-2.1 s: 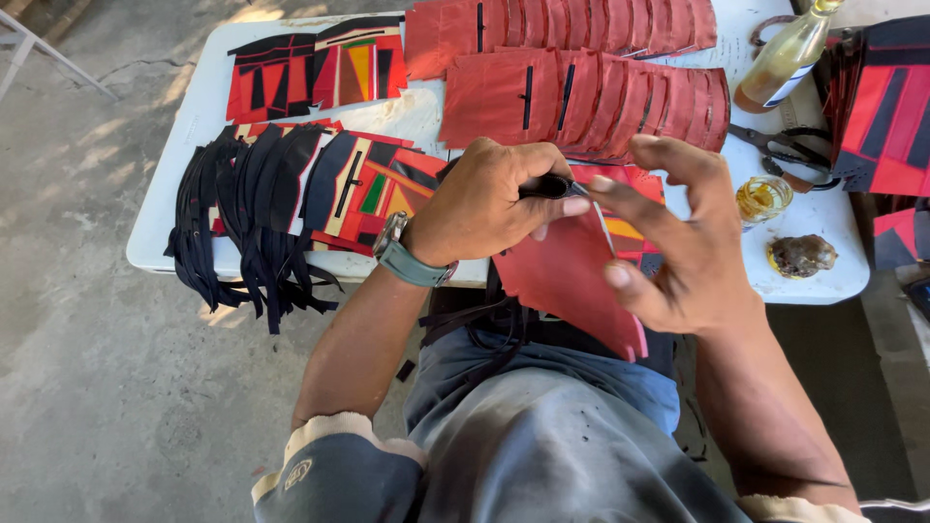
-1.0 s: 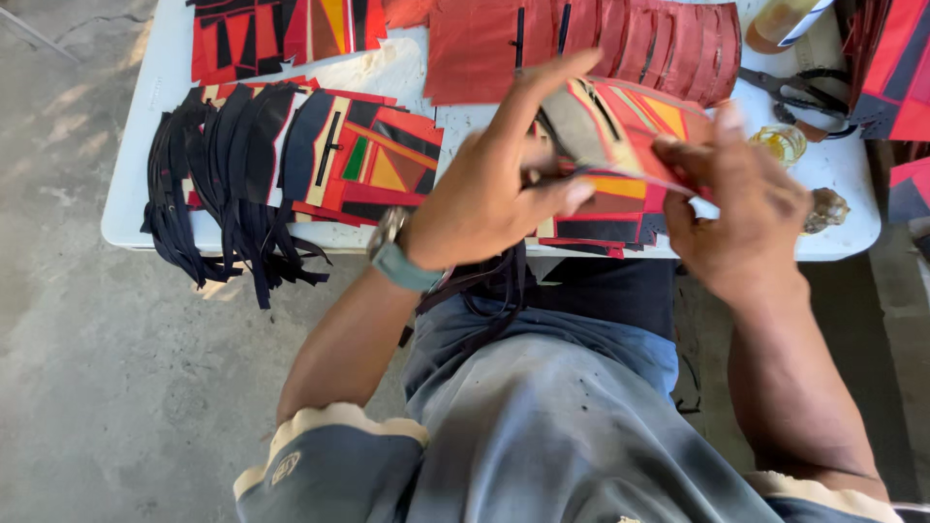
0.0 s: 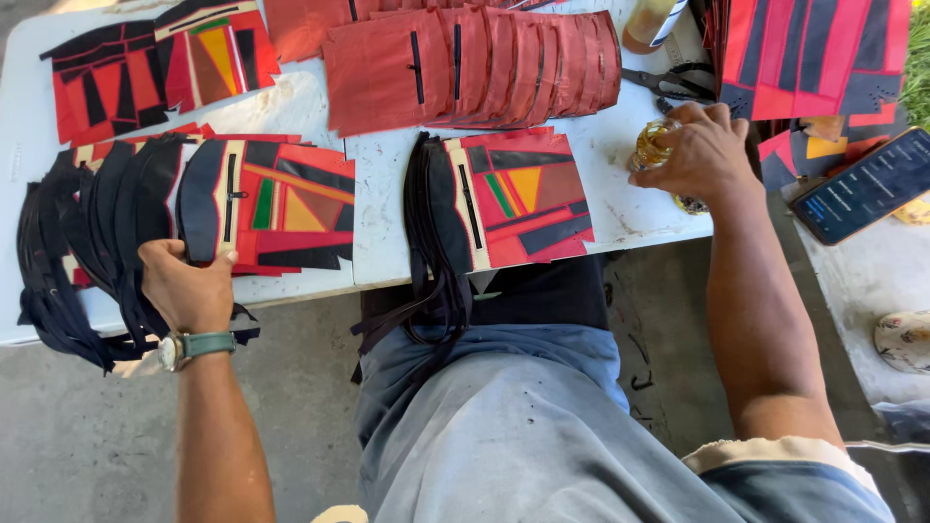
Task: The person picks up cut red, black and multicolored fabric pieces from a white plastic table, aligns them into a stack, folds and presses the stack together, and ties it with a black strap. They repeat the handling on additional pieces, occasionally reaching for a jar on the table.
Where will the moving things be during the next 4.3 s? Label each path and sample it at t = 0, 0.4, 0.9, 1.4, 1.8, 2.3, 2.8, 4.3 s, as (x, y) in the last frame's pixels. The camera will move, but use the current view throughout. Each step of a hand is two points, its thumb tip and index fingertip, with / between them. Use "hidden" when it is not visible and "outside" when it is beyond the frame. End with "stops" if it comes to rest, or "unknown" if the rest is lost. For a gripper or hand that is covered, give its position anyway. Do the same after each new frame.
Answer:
patchwork panel with green patch: (270, 203) (273, 201) (330, 200) (524, 295) (516, 296) (538, 171) (511, 203) (503, 234)
patchwork panel with white zipper band: hidden (223, 214) (223, 214) (223, 214) (223, 214) (223, 214) (223, 214) (376, 161)
left hand: (231, 252)/(176, 250) (226, 228)/(212, 207) (277, 157)/(258, 140) (478, 205)/(480, 178) (483, 213)/(482, 186) (484, 218)/(475, 123) (240, 243)/(153, 234) (410, 205)/(389, 177)
right hand: (636, 187)/(656, 149) (640, 187)/(656, 145) (669, 188)/(679, 157) (522, 252)/(526, 198) (518, 248)/(531, 190) (586, 193)/(614, 114) (538, 271)/(510, 195) (429, 145)/(404, 25)

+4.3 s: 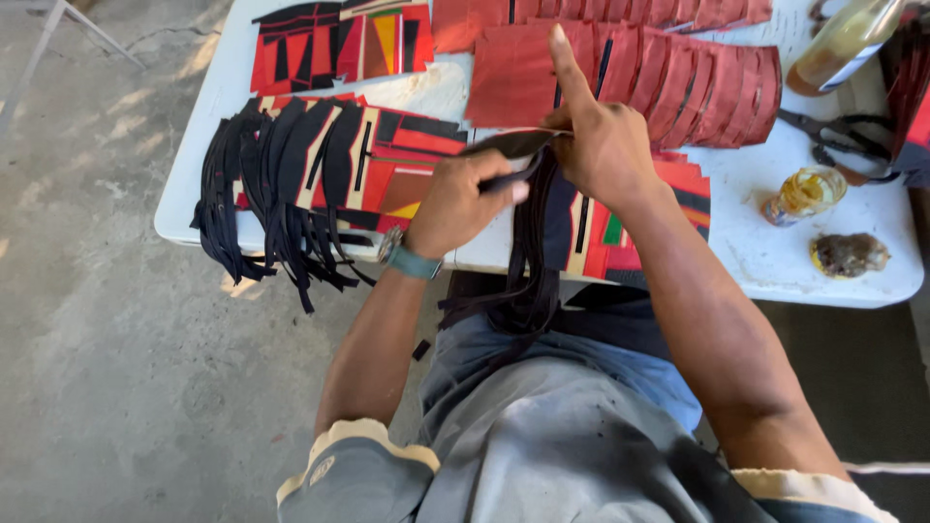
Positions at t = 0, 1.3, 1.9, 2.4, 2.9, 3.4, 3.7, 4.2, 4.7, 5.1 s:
patchwork panel with white zipper band: (520, 145) (627, 301) (634, 213) (624, 218) (651, 222) (651, 222) (651, 222) (651, 222) hidden hidden
patchwork panel with brown and yellow corner: (395, 167) (395, 167) (395, 167) (401, 160) (517, 178) (590, 253) (588, 275) (631, 174) (673, 203) (673, 203)
patchwork panel with yellow stripe: hidden hidden hidden hidden (354, 170) (354, 170) (354, 170) (354, 170) (361, 165) (392, 149)
left hand: (529, 197)/(516, 167) (631, 230)/(612, 207) (368, 209)/(306, 176) (363, 182)/(334, 174) (490, 165)/(486, 140) (584, 214)/(563, 183) (589, 216)/(568, 183) (471, 157)/(442, 102) (311, 194)/(279, 186) (335, 175)/(317, 146)
right hand: (559, 146)/(572, 29) (656, 283)/(695, 179) (646, 274)/(629, 204) (642, 281)/(630, 203) (570, 234)/(634, 143) (616, 258)/(628, 184) (612, 249)/(621, 184) (689, 222)/(721, 182) (793, 231)/(823, 185) (766, 231)/(795, 196)

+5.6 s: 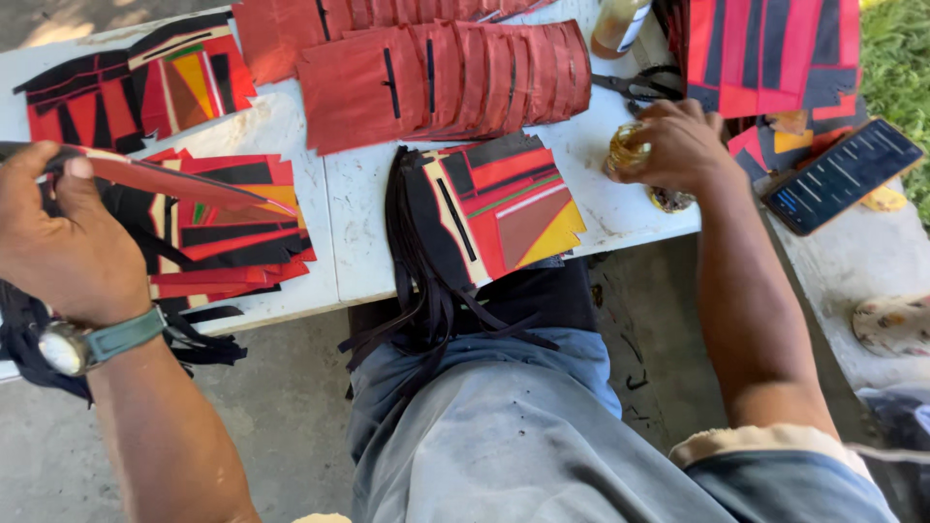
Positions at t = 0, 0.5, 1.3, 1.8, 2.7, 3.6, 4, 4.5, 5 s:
patchwork panel with yellow stripe: (167, 182) (446, 243) (533, 306) (505, 173) (501, 222) (501, 222) (501, 222) (501, 222) hidden
patchwork panel with green patch and yellow wedge: (225, 225) (225, 225) (225, 225) (225, 225) (234, 208) (423, 270) (428, 260) (448, 224) (508, 196)
left hand: (87, 186)/(61, 172) (364, 171)/(338, 140) (484, 210)/(469, 149) (293, 204)/(211, 134) (253, 200)/(236, 199) (411, 218)/(369, 181) (414, 219)/(366, 180) (436, 181)/(383, 148) (393, 245)/(365, 204)
right hand: (621, 187)/(629, 147) (649, 175)/(653, 143) (556, 260)/(559, 205) (561, 215)/(542, 176) (394, 241)/(419, 132) (435, 250)/(412, 197) (437, 250)/(417, 201) (489, 231)/(498, 125) (545, 264)/(531, 182)

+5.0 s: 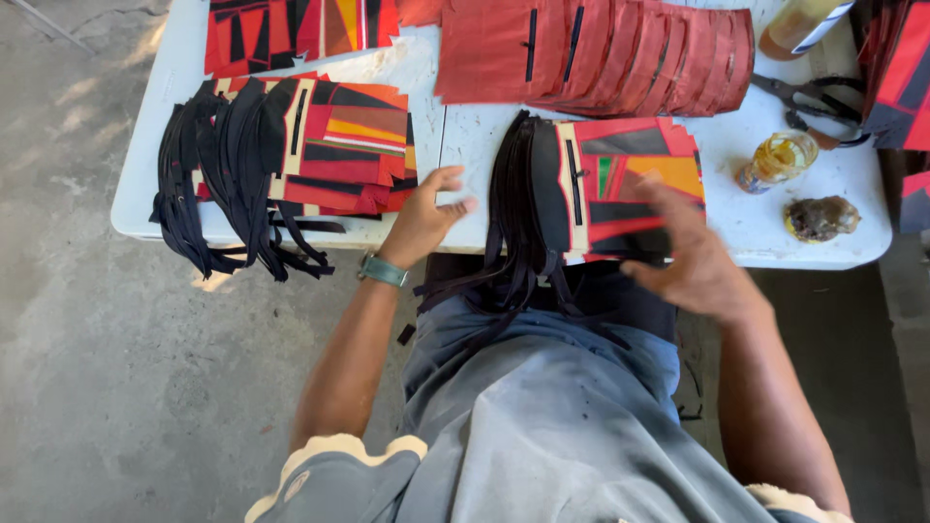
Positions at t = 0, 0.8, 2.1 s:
patchwork panel with green patch and yellow wedge: (618, 186) (585, 189) (526, 190)
patchwork panel with brown and yellow stripes: (337, 145) (337, 145) (349, 116)
left hand: (485, 208)/(468, 162) (497, 172)/(484, 171) (308, 149)/(269, 140)
right hand: (635, 266)/(648, 177) (616, 262)/(670, 165) (735, 208)/(772, 163)

